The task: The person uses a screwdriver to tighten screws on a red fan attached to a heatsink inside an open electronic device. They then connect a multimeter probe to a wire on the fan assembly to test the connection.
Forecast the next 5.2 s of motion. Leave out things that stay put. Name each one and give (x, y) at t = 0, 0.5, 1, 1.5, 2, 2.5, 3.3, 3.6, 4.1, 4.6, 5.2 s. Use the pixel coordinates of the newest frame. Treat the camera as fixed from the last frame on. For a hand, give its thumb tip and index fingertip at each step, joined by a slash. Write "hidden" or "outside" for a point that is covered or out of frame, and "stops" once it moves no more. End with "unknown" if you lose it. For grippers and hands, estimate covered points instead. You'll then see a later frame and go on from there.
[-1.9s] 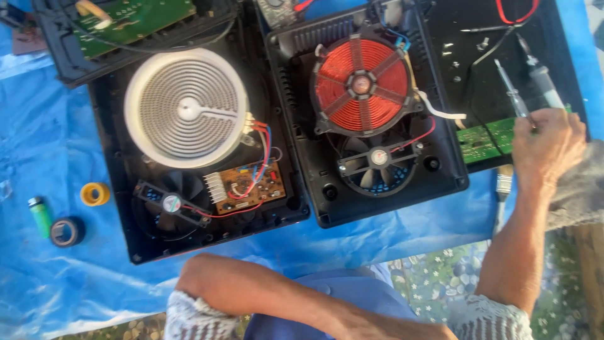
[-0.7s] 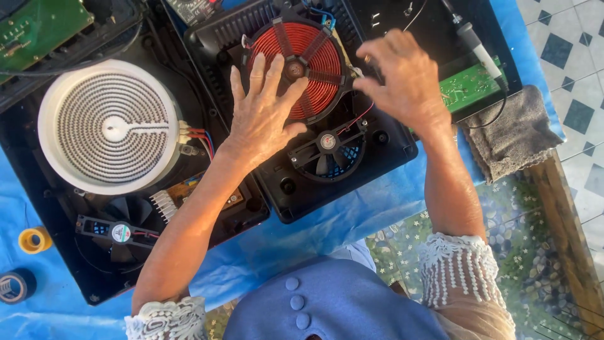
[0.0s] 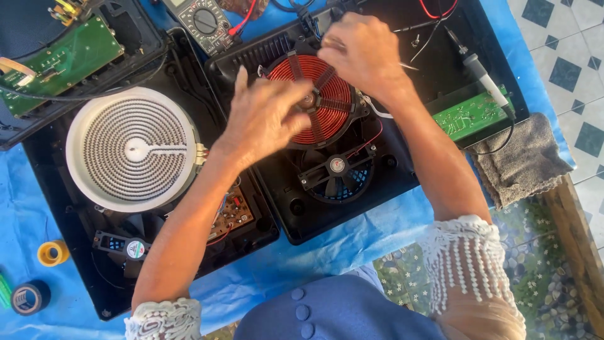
clear-handled tester screwdriver: (373, 57) (376, 70) (381, 116) (385, 113) (398, 94) (392, 69) (384, 65) (376, 67) (373, 74) (371, 77) (371, 95)
red copper coil in black frame: (309, 98) (309, 98) (309, 98) (309, 98) (303, 93) (301, 75) (309, 61) (293, 66) (288, 67) (293, 65) (300, 72)
left hand: (305, 115)/(307, 86) (293, 45)/(292, 42) (289, 39)/(299, 40) (306, 132)/(299, 71) (284, 147)/(293, 84) (271, 127)/(290, 77) (275, 112)/(287, 72) (263, 117)/(282, 62) (221, 83)/(233, 78) (268, 57)/(245, 52) (267, 62)/(251, 41)
right hand: (327, 51)/(333, 49) (325, 81)/(330, 49) (336, 156)/(325, 109) (345, 138)/(331, 99) (344, 110)/(336, 95) (348, 82)/(335, 70) (350, 79)/(336, 57) (338, 87)/(326, 64) (332, 80)/(325, 65) (335, 84)/(329, 66) (335, 100)/(330, 81)

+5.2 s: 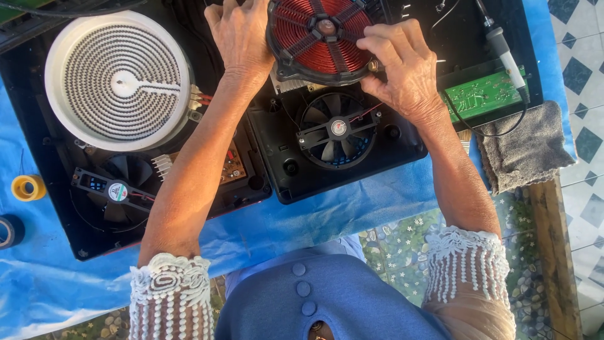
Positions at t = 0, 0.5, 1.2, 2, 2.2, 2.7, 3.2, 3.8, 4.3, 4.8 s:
red copper coil in black frame: (326, 28) (327, 31) (329, 27) (322, 50) (320, 49) (321, 54) (322, 55) (325, 55) (328, 58) (327, 62)
left hand: (286, 13)/outside (269, 35)/outside (283, 28)/(273, 10) (250, 46)/outside (258, 29)/(274, 6) (271, 21)/(280, 22) (274, 22)/(273, 7) (288, 25)/(279, 15) (287, 25)/(285, 11) (321, 6)/outside
right hand: (361, 66)/(361, 41) (363, 73)/(367, 39) (380, 80)/(380, 36) (380, 71)/(378, 41) (380, 71)/(378, 40) (379, 75)/(375, 46) (381, 76)/(378, 48) (383, 78)/(379, 52) (388, 64)/(382, 52) (386, 65)/(384, 50)

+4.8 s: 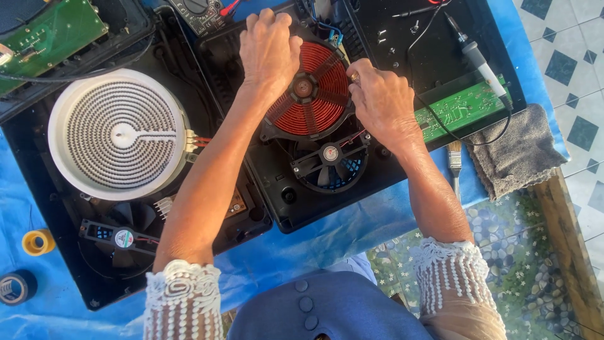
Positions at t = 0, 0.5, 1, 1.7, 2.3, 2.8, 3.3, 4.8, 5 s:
clear-handled tester screwdriver: (377, 85) (381, 81) (379, 85) (335, 28) (328, 19) (326, 18) (345, 19) (324, 4) (321, 5)
left hand: (293, 39)/(286, 25) (292, 39)/(291, 40) (285, 41)/(293, 18) (285, 41)/(291, 21) (281, 40)/(291, 21) (282, 41)/(289, 20) stops
right hand: (356, 85)/(353, 73) (354, 86)/(349, 63) (352, 85)/(345, 62) (298, 19)/(303, 13) (298, 22)/(306, 12) (297, 20)/(304, 18) (311, 3)/(321, 3) (302, 18)/(298, 14) (300, 18)/(300, 15)

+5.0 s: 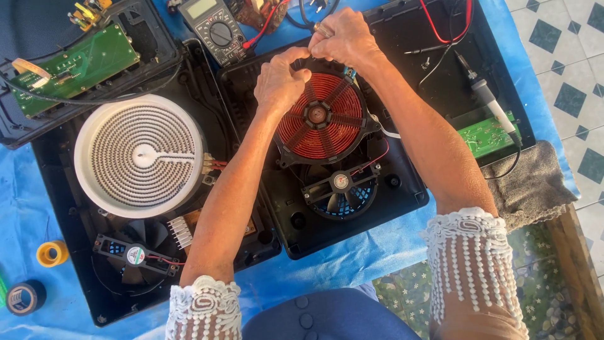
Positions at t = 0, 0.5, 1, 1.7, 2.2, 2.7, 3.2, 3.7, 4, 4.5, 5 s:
clear-handled tester screwdriver: (340, 42) (339, 41) (339, 43) (338, 41) (347, 50) (347, 50) (347, 47) (341, 49) (341, 48) (347, 54) (347, 52)
right hand: (320, 53)/(320, 50) (318, 54)/(314, 48) (317, 51)/(311, 46) (323, 46)/(322, 48) (320, 49)/(319, 46) (318, 52)/(320, 48) (313, 51)/(316, 52) (310, 49)/(315, 45) (308, 49)/(313, 45) (311, 54)/(319, 52) (319, 54)/(324, 60)

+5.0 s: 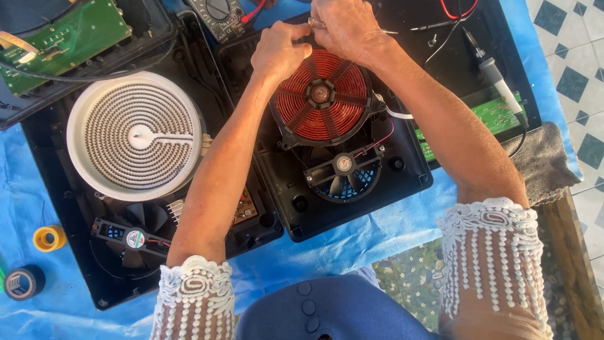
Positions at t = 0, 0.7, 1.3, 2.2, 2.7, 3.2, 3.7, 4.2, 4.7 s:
clear-handled tester screwdriver: (352, 27) (391, 151) (357, 175) (371, 176) stops
right hand: (321, 30)/(327, 36) (352, 144)/(357, 140) (332, 177)/(329, 162) (342, 168)/(343, 166) (340, 171)/(341, 169) (339, 169)/(341, 166) (340, 174)/(339, 166) (343, 176)/(343, 168) (342, 176)/(342, 170)

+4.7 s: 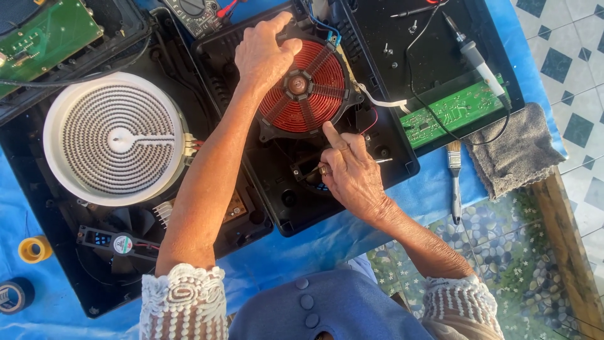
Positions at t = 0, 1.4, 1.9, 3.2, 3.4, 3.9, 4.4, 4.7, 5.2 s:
clear-handled tester screwdriver: (356, 164) outside outside outside outside outside outside (324, 1) (324, 2)
left hand: (290, 42)/(287, 13) (290, 43)/(280, 19) (291, 43)/(264, 22) (294, 43)/(269, 28) stops
right hand: (328, 165)/(328, 158) (289, 8)/(289, 5) (282, 14)/(281, 14) (290, 11)/(289, 12) (288, 12)/(295, 13) (276, 13)/(299, 8) (290, 18)/(294, 11) (284, 9)/(298, 11) (285, 17)/(288, 9)

